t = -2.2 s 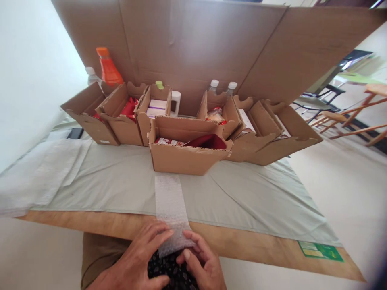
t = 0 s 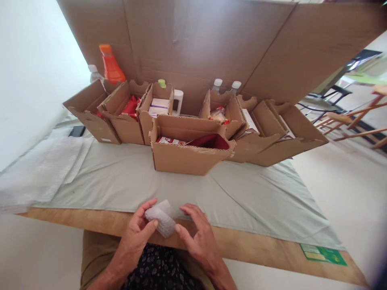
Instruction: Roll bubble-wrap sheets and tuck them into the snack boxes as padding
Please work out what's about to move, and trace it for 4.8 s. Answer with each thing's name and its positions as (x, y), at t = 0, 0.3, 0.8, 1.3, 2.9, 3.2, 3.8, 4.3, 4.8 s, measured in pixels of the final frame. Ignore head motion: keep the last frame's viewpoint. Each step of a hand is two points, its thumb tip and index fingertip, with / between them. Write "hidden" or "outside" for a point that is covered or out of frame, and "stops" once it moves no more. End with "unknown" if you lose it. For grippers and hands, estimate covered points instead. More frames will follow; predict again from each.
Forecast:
bubble-wrap sheet: (161, 218) (169, 231) (184, 222) (249, 137) hidden (195, 153) (200, 178) stops
cardboard box with dark red snack bags: (188, 148) (188, 148) (188, 148) (188, 148) (188, 148) (188, 148) (188, 148) (187, 165) (180, 185)
left hand: (159, 217)/(156, 202) (165, 230)/(162, 203) (173, 230)/(182, 220) (165, 156)/(172, 155) (163, 157)/(172, 157) (164, 154)/(172, 155) (154, 159)/(146, 142) (160, 182)/(154, 169) (148, 213)/(139, 192)
right hand: (178, 225)/(177, 209) (175, 224)/(175, 226) (202, 218)/(199, 221) (266, 136)/(261, 134) unknown

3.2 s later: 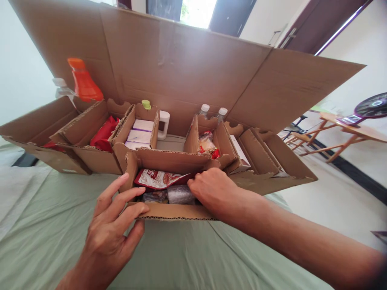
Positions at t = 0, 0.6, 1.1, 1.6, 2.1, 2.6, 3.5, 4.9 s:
bubble-wrap sheet: (180, 194) (187, 245) stops
cardboard box with dark red snack bags: (172, 187) (172, 187) (169, 226) (157, 265) (148, 230) (150, 215) (177, 156) (168, 156)
cardboard box with white and purple packs: (137, 135) (137, 135) (137, 135) (137, 135) (137, 135) (137, 135) (137, 135) (132, 227)
left hand: (137, 209)/(148, 211) (122, 215)/(112, 189) (128, 254)/(124, 225) outside/(98, 263) outside/(120, 252) outside/(141, 257) (186, 202)/(181, 180) (96, 280)/(80, 255)
right hand: (205, 196)/(198, 195) (246, 208)/(233, 195) (204, 258)/(209, 215) (205, 278)/(199, 243) (197, 194)/(195, 170) (191, 192)/(187, 167) (188, 189)/(185, 178) (172, 268)/(165, 269)

